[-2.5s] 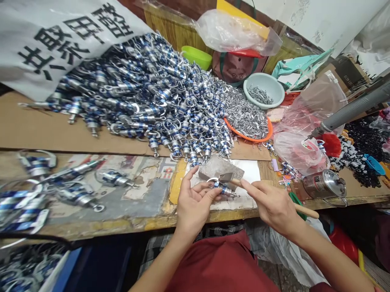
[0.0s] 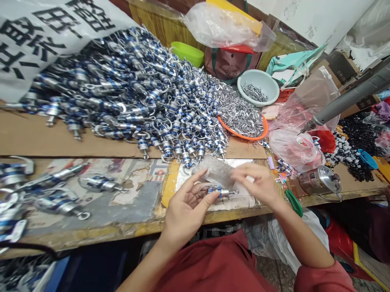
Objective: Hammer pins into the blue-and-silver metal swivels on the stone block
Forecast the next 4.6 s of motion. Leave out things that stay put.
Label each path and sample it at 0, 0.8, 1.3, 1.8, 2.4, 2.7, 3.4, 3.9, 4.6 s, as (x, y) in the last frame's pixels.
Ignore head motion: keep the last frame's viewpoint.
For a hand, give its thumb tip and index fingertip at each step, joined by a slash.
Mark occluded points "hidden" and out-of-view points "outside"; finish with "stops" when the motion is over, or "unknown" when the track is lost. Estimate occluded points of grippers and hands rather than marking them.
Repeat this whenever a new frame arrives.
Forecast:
left hand: (219, 192)/(207, 170) (218, 188)/(199, 164) (218, 189)/(200, 164) (218, 188)/(200, 165) (218, 189)/(199, 165) (219, 187)/(199, 165) (216, 188)/(215, 186) (216, 190)/(215, 178) (214, 192)/(215, 192)
right hand: (234, 172)/(230, 174) (231, 183)/(218, 187) (226, 185)/(215, 186) (256, 181)/(249, 170) (251, 194)/(233, 179) (252, 195)/(240, 179) (227, 147)/(224, 147) (228, 168)/(224, 168) (230, 202)/(217, 204)

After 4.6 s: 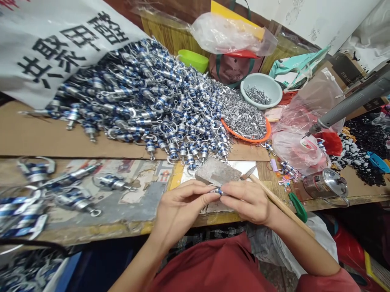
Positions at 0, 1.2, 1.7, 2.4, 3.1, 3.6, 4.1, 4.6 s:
wooden-handled hammer: (277, 201) (277, 201) (277, 201) (276, 201) (269, 196) (273, 191) stops
blue-and-silver metal swivel: (218, 191) (217, 190) (217, 188) (215, 189) (217, 189) (105, 189) hidden hidden
bunch of blue-and-silver metal swivels: (40, 200) (40, 200) (40, 200) (40, 200) (40, 200) (40, 200) (64, 198) (88, 187)
left hand: (217, 193)/(218, 193) (220, 193)/(206, 169) (220, 192)/(206, 168) (220, 193)/(207, 169) (222, 191)/(205, 166) (139, 191)/(98, 165) outside (53, 212)/(59, 164)
right hand: (232, 204)/(219, 205) (241, 150)/(236, 148) (224, 185)/(221, 189) (261, 189)/(260, 179) (249, 194)/(232, 179) (260, 174)/(258, 164) (94, 228)/(103, 173) (51, 219)/(48, 168)

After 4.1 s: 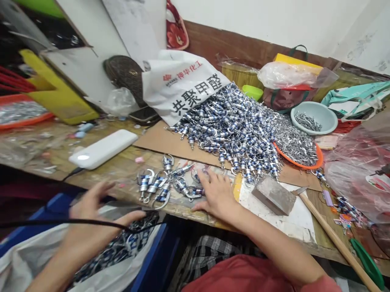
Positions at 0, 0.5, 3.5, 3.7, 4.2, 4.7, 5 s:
bunch of blue-and-silver metal swivels: (169, 184) (176, 179) hidden hidden hidden hidden hidden
left hand: (147, 203)/(121, 168) (171, 193)/(177, 162) outside outside (242, 195)/(243, 187) unknown
right hand: (189, 211)/(197, 173) (170, 197)/(174, 164) (97, 244)/(97, 224) (205, 207)/(204, 182) (315, 195)/(310, 187) (294, 152)/(294, 146) (291, 148)/(289, 147)

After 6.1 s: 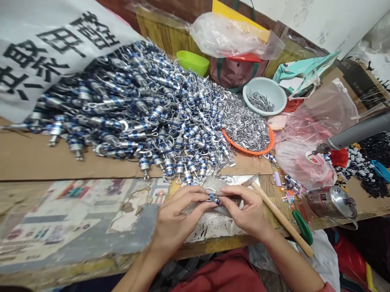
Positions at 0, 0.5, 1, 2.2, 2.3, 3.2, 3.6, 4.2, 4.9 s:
wooden-handled hammer: (278, 215) (278, 215) (278, 215) (278, 215) (278, 215) (278, 215) (278, 212) (270, 231) (276, 228)
blue-and-silver metal swivel: (214, 199) (213, 202) (212, 207) (217, 220) (216, 218) (215, 219) (218, 218) (218, 217) (220, 220)
left hand: (210, 201)/(210, 202) (209, 202)/(216, 197) (203, 209)/(209, 209) (215, 219)/(204, 193) (215, 218)/(200, 191) (215, 217)/(196, 188) (215, 216)/(195, 188) (217, 216)/(194, 187) (215, 219)/(219, 218)
right hand: (223, 198)/(217, 193) (221, 201)/(215, 195) (227, 218)/(211, 219) (239, 173)/(232, 174) (235, 168)/(230, 171) (216, 204)/(211, 205) (266, 203)/(265, 194) (264, 231)/(245, 217) unknown

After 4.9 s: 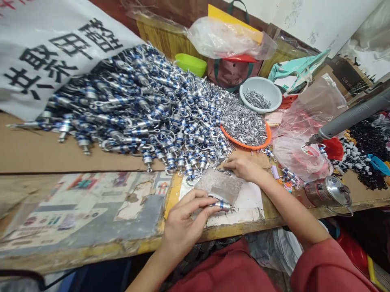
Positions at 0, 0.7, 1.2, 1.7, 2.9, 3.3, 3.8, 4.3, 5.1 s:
wooden-handled hammer: (272, 207) (278, 203) (278, 203) (278, 203) (278, 203) (278, 203) (278, 203) (269, 205) (275, 201)
blue-and-silver metal swivel: (220, 204) (219, 199) (216, 197) (216, 203) (220, 205) (220, 206) (220, 205) (219, 204) (216, 200)
left hand: (215, 204)/(219, 203) (216, 203)/(220, 190) (214, 203)/(222, 192) (207, 200)/(214, 201) (220, 208)/(206, 179) (221, 205)/(207, 178) (220, 205)/(205, 178) (219, 204)/(204, 176) (210, 204)/(211, 203)

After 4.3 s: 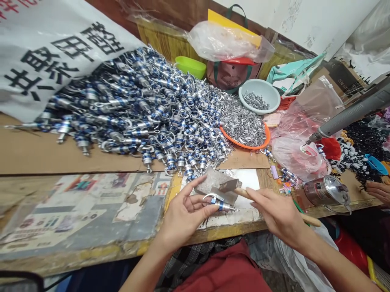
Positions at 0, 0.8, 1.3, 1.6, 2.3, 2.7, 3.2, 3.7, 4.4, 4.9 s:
left hand: (220, 204)/(204, 177) (211, 204)/(212, 203) (212, 202)/(216, 200) (212, 204)/(215, 191) (210, 203)/(212, 202) (210, 205)/(213, 205) (220, 206)/(202, 180) (216, 203)/(198, 180) stops
right hand: (262, 203)/(249, 187) (262, 173)/(255, 169) (254, 138)/(251, 141) (238, 151)/(236, 156) (226, 212)/(219, 209) (232, 209)/(220, 209) (256, 145)/(252, 147) (250, 145)/(247, 144) (225, 210)/(214, 202) (262, 195)/(261, 188)

